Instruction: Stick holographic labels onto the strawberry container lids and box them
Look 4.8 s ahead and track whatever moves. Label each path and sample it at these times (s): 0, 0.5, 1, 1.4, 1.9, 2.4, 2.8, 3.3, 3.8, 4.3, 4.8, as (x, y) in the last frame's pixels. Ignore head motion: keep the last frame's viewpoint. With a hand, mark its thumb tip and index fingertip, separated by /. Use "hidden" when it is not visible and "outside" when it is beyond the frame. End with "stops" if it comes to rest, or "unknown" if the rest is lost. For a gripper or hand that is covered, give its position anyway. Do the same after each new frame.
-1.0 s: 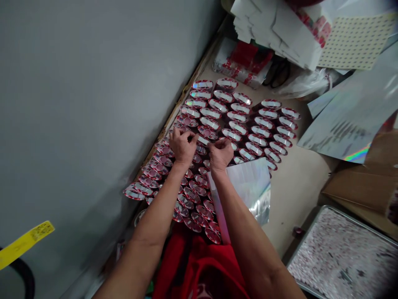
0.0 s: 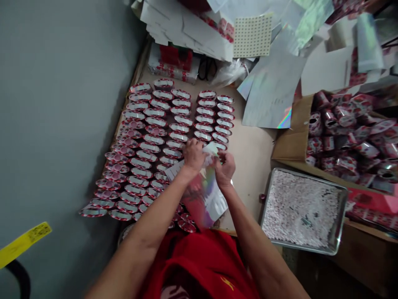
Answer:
small holographic label: hidden hidden hidden hidden hidden (206, 151) (198, 150) (159, 135) (156, 131) (153, 137) (153, 137)
small holographic label: hidden hidden hidden hidden hidden (220, 170) (208, 163) (168, 146) (161, 141) (161, 141) (147, 143)
left hand: (208, 152)/(205, 149) (207, 152)/(209, 151) (205, 153)/(207, 153) (203, 154)/(206, 154) (204, 152)/(207, 152) (189, 141)/(203, 149) (196, 150)/(192, 150) (151, 133)/(150, 133) (148, 128)/(148, 128) (143, 126)/(137, 123) (141, 142)/(146, 146)
right hand: (217, 157)/(218, 154) (216, 153)/(209, 145) (217, 161)/(212, 155) (215, 162)/(207, 157) (217, 160)/(218, 164) (214, 153)/(217, 156) (203, 152)/(208, 154) (166, 136)/(169, 139) (164, 132)/(165, 134) (164, 133)/(169, 135) (148, 130)/(159, 134)

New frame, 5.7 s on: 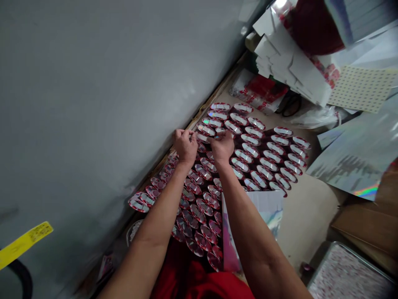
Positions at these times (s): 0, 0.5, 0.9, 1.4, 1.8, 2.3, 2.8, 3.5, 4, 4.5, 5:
holographic label sheet: (254, 226) (254, 226) (254, 226) (253, 230) (264, 255) (268, 267) (277, 267) (276, 291) (272, 283) (256, 262) (242, 254)
left hand: (195, 133)/(194, 135) (197, 133)/(195, 134) (198, 131)/(186, 126) (230, 213)/(225, 200) (238, 232)/(229, 212) (247, 252)/(241, 229) (262, 267)/(249, 237) (258, 255)/(252, 247) (272, 256)/(267, 253) (252, 235)/(250, 233) (223, 221)/(212, 220)
right hand: (211, 139)/(217, 135) (211, 139)/(219, 133) (216, 142)/(225, 139) (284, 220)/(291, 211) (298, 245)/(290, 229) (303, 273)/(292, 241) outside/(319, 265) outside/(320, 294) (305, 273)/(304, 262) (258, 238)/(256, 237) (264, 232)/(267, 230)

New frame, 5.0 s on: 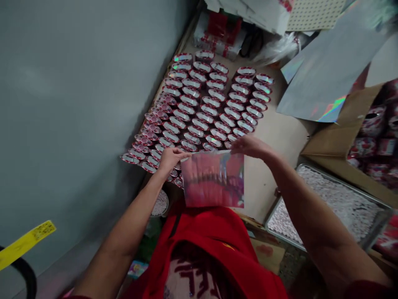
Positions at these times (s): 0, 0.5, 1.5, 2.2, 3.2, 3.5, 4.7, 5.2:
holographic label sheet: (214, 179) (206, 164) stops
small holographic label: hidden hidden (156, 162) (156, 134) (166, 99) (166, 98) (163, 99) (163, 99)
small holographic label: hidden hidden (168, 183) (161, 148) (172, 113) (172, 112) (166, 112) (160, 109)
left hand: (193, 153)/(186, 157) (177, 149)/(178, 152) (166, 145)/(167, 145) (152, 131)/(150, 129) (159, 95)/(159, 96) (160, 94)/(160, 95) (155, 106)/(161, 115) (154, 104)/(155, 107)
right hand: (225, 154)/(230, 154) (197, 139)/(195, 135) (159, 163)/(166, 165) (158, 136)/(166, 138) (172, 100)/(173, 104) (173, 101)/(173, 103) (169, 97)/(175, 104) (166, 109)/(175, 110)

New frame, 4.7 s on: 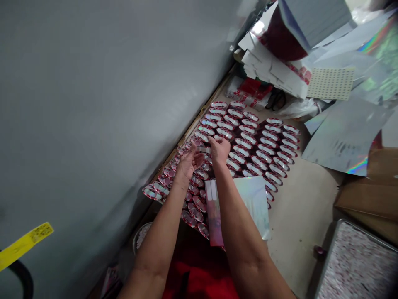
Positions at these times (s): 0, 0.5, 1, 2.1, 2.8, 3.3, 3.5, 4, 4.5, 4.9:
holographic label sheet: (238, 210) (238, 210) (238, 210) (238, 210) (242, 212) (243, 211) (244, 211) (247, 213) (248, 212) (251, 209)
small holographic label: (205, 149) (198, 145) (198, 143) (198, 144) (198, 144) hidden hidden hidden hidden hidden
small holographic label: hidden hidden hidden hidden hidden hidden hidden hidden (231, 211) (224, 197)
left hand: (197, 144)/(198, 151) (192, 141)/(191, 143) (193, 138)/(192, 139) (198, 142)/(193, 136) (213, 189)/(214, 179) (211, 185)/(211, 180) (213, 185)/(212, 183) (219, 187)/(214, 187) (217, 184)/(215, 186) (211, 179)/(214, 186)
right hand: (209, 136)/(212, 142) (204, 147)/(211, 148) (205, 147)/(208, 145) (206, 158)/(205, 156) (237, 199)/(232, 187) (219, 190)/(217, 177) (222, 190)/(219, 178) (224, 197)/(219, 185) (238, 209)/(238, 212) (237, 202)/(238, 206)

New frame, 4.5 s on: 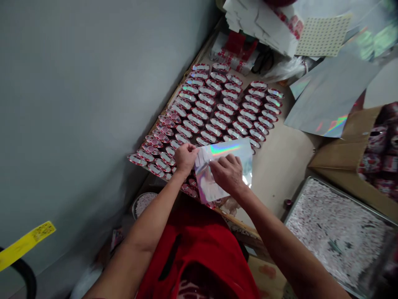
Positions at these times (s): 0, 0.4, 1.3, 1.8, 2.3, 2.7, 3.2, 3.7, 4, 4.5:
small holographic label: (204, 166) (197, 153) (191, 144) (172, 118) (172, 116) (173, 116) (168, 115) hidden hidden hidden
small holographic label: hidden (210, 171) (200, 160) hidden hidden hidden hidden (165, 131) (163, 134) (162, 137)
left hand: (197, 149)/(195, 150) (188, 141)/(193, 149) (186, 140)/(184, 142) (168, 114)/(168, 115) (167, 111)/(168, 111) (167, 111)/(166, 107) (159, 117)/(165, 127) (161, 130)/(161, 134) (159, 131)/(155, 135) (156, 136)/(158, 135)
right hand: (211, 165)/(212, 168) (205, 154)/(209, 159) (197, 145)/(198, 148) (179, 121)/(180, 126) (178, 118)/(178, 123) (177, 120)/(183, 123) (177, 112)/(182, 124) (156, 114)/(170, 126) (161, 136)/(172, 129) (172, 142)/(165, 131)

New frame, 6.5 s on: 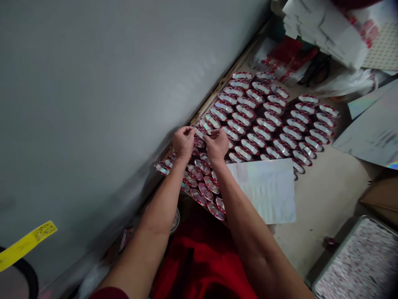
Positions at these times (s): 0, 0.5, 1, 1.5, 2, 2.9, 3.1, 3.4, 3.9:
small holographic label: hidden hidden hidden hidden hidden (253, 196) (243, 177) (231, 174) (225, 169)
left hand: (195, 129)/(195, 130) (193, 126)/(192, 127) (193, 127)/(189, 123) (202, 127)/(198, 123) (239, 171)/(240, 167) (237, 163)/(237, 162) (227, 158)/(229, 163) (211, 159)/(218, 170) (221, 163)/(215, 163)
right hand: (206, 136)/(211, 134) (204, 133)/(211, 129) (205, 134)/(215, 127) (226, 147)/(226, 147) (259, 181)/(258, 169) (262, 198)/(260, 199) (259, 187)/(254, 189) (239, 176)/(239, 180) (231, 172)/(231, 175)

